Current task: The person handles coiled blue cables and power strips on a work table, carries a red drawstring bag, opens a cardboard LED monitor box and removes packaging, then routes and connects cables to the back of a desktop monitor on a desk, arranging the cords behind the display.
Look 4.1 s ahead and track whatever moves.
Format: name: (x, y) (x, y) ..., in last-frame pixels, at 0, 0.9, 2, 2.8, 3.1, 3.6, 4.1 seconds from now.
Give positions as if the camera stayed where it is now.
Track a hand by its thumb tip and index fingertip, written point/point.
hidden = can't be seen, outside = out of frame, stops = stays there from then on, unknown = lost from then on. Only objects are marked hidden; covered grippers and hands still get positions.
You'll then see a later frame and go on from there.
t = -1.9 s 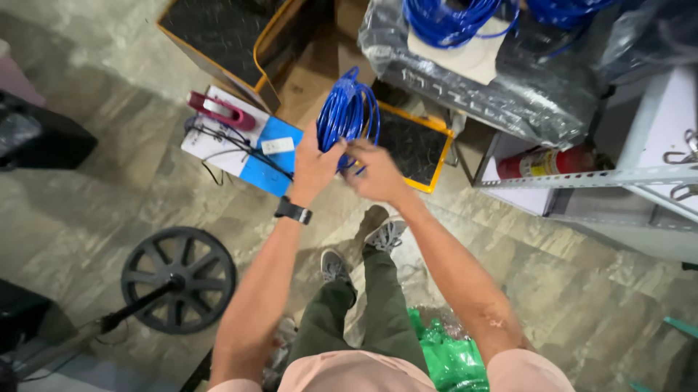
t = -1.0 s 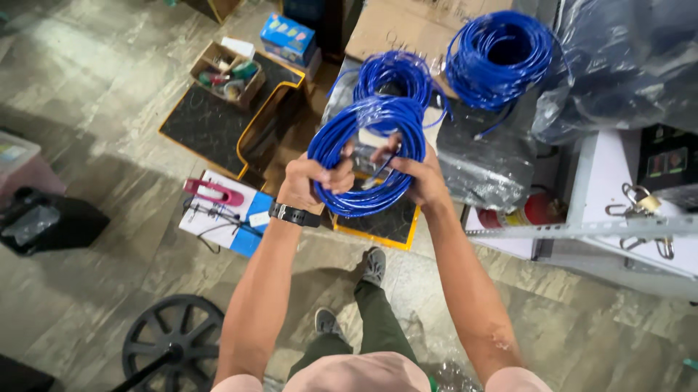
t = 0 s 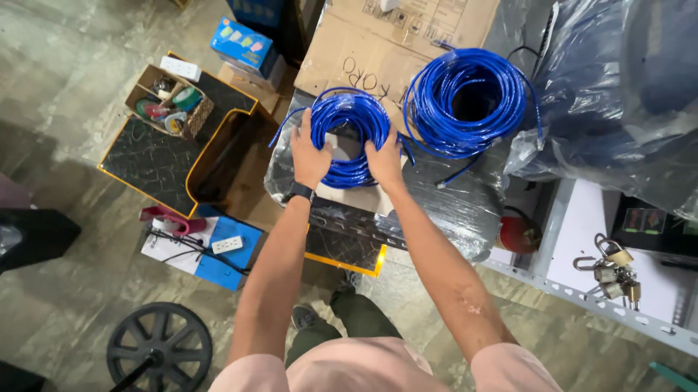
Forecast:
coil of blue cable: (349, 136) (392, 171) (428, 186) (437, 184) (422, 183) stops
small coil of blue cable: (349, 144) (390, 178) (419, 191) hidden hidden hidden hidden
large coil of blue cable: (467, 101) (467, 101) (467, 101) (467, 101) (467, 101) (447, 64) (440, 67)
left hand: (328, 141)/(304, 99) (375, 177)/(353, 151) (408, 200)/(377, 166) (413, 170)/(380, 165) (363, 169)/(356, 160) (376, 165)/(369, 147) (387, 84)/(392, 81)
right hand: (364, 134)/(397, 110) (411, 179)/(439, 153) (439, 189)/(461, 170) (443, 142)/(468, 129) (383, 168)/(385, 143) (407, 68)/(403, 17) (419, 67)/(413, 64)

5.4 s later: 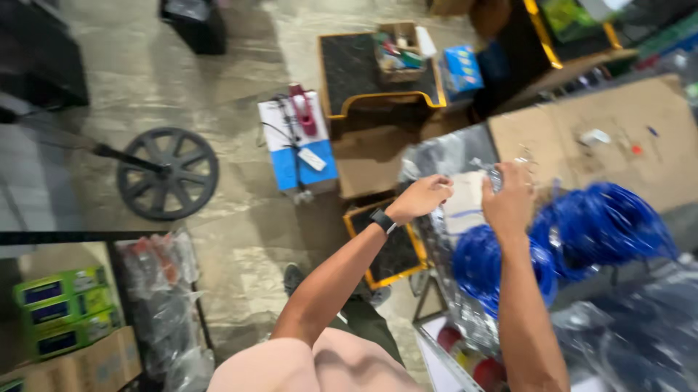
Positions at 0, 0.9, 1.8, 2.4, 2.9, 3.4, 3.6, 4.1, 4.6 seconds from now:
bunch of white power strips with black cords: (303, 156) (303, 156) (305, 158) (300, 172) (274, 147) (251, 84) (245, 76) (241, 77) (284, 86)
left hand: (453, 190)/(454, 185) (223, 120)/(234, 120) (263, 152)/(269, 153) (253, 169)/(259, 170) (263, 165)/(254, 140) (235, 116)/(227, 79) (221, 99)/(209, 69) (194, 56)/(209, 52) (275, 52)/(285, 44)
right hand: (484, 182)/(497, 167) (268, 110)/(271, 95) (291, 157)/(296, 149) (290, 167)/(293, 162) (278, 116)/(278, 118) (245, 17)/(236, 20) (236, 5)/(227, 8) (265, 3)/(260, 33) (280, 46)/(275, 30)

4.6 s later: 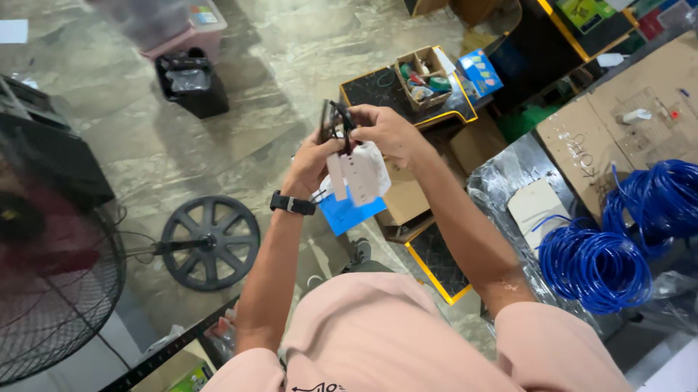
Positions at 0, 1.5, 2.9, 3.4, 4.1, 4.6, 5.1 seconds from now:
bunch of white power strips with black cords: (351, 163) (351, 93) (413, 127) (413, 129) (380, 126) (405, 110) (419, 94)
left hand: (340, 137)/(344, 125) (385, 68)/(369, 88) (451, 62)/(444, 81) (454, 107)/(437, 119) (436, 110)/(407, 123) (446, 44)/(427, 75) (455, 8)/(450, 37)
right hand: (351, 135)/(339, 120) (377, 86)/(392, 78) (446, 161)/(458, 174) (440, 130)/(445, 118) (450, 133)/(461, 132) (475, 137)/(471, 159) (451, 149)/(439, 158)

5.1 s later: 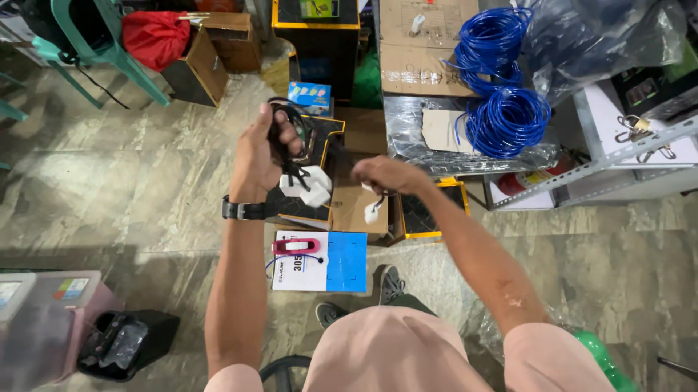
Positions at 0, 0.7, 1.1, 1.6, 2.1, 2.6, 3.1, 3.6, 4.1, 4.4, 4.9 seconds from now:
bunch of white power strips with black cords: (303, 169) (309, 196) (320, 194) (336, 180) (338, 185) (343, 190) (392, 153) (437, 134) (430, 133) (424, 132) (426, 127)
left hand: (263, 106)/(281, 123) (306, 136)/(321, 157) (311, 141)/(318, 170) (294, 119)/(302, 138) (309, 121)/(313, 137) (329, 121)/(336, 134) (339, 164)/(346, 159) (404, 141)/(406, 137) (417, 152)/(391, 129) (420, 152)/(395, 134) (376, 164)/(369, 155)
right hand: (358, 171)/(358, 182) (317, 180)/(322, 154) (349, 155)/(354, 142) (327, 190)/(318, 160) (324, 196)/(325, 174) (332, 184)/(333, 171) (403, 128)/(398, 135) (455, 119)/(458, 119) (438, 130)/(432, 142) (422, 141)/(423, 145) (382, 150)/(382, 147)

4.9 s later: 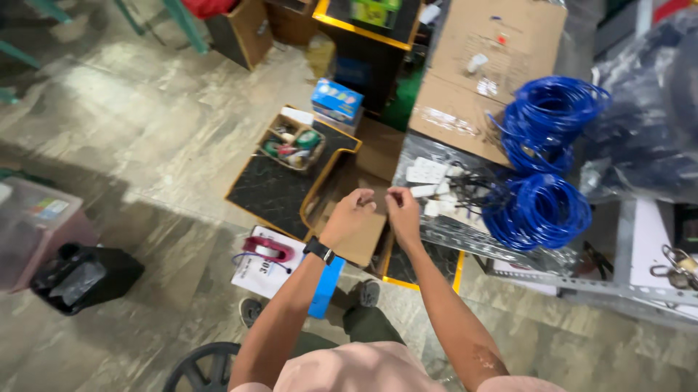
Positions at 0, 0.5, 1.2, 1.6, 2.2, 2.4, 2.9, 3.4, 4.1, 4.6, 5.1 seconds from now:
small white box: outside outside outside outside outside outside outside (392, 8) stops
left hand: (374, 206)/(372, 193) (256, 202)/(263, 193) (204, 161)/(214, 140) (159, 96)/(174, 80) (164, 45)/(180, 41) (206, 31)/(218, 27) outside outside (373, 13)/(389, 7) (372, 14)/(374, 16) (372, 7)/(373, 8)
right hand: (387, 194)/(389, 189) (275, 199)/(274, 195) (219, 161)/(218, 142) (178, 97)/(183, 85) (205, 43)/(223, 31) (248, 23)/(267, 15) outside (371, 21)/outside (367, 16)/(394, 4) (367, 15)/(382, 7) (369, 19)/(382, 6)

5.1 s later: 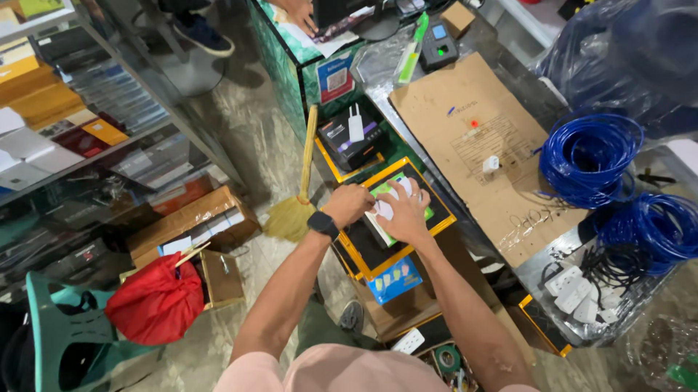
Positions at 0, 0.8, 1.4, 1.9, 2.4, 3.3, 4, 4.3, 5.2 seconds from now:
small white box: (393, 200) (432, 196) (428, 215) (407, 225) (411, 222) (384, 204) (387, 199) (387, 199) hidden
green printed box: (398, 210) (395, 207) (388, 202) (383, 193) (381, 199) (374, 213) (389, 212) (389, 212) hidden
left hand: (372, 210)/(371, 207) (395, 228)/(381, 189) (400, 240)/(386, 187) (391, 228)/(381, 178) (385, 233)/(376, 180) (362, 205)/(364, 188) (323, 215)/(319, 203) (214, 273)/(211, 262) outside
right hand: (378, 219)/(378, 200) (421, 214)/(446, 181) (408, 214)/(435, 203) (406, 250)/(426, 208) (407, 252)/(424, 207) (377, 240)/(400, 190) (328, 218)/(333, 197) (224, 288)/(219, 275) outside

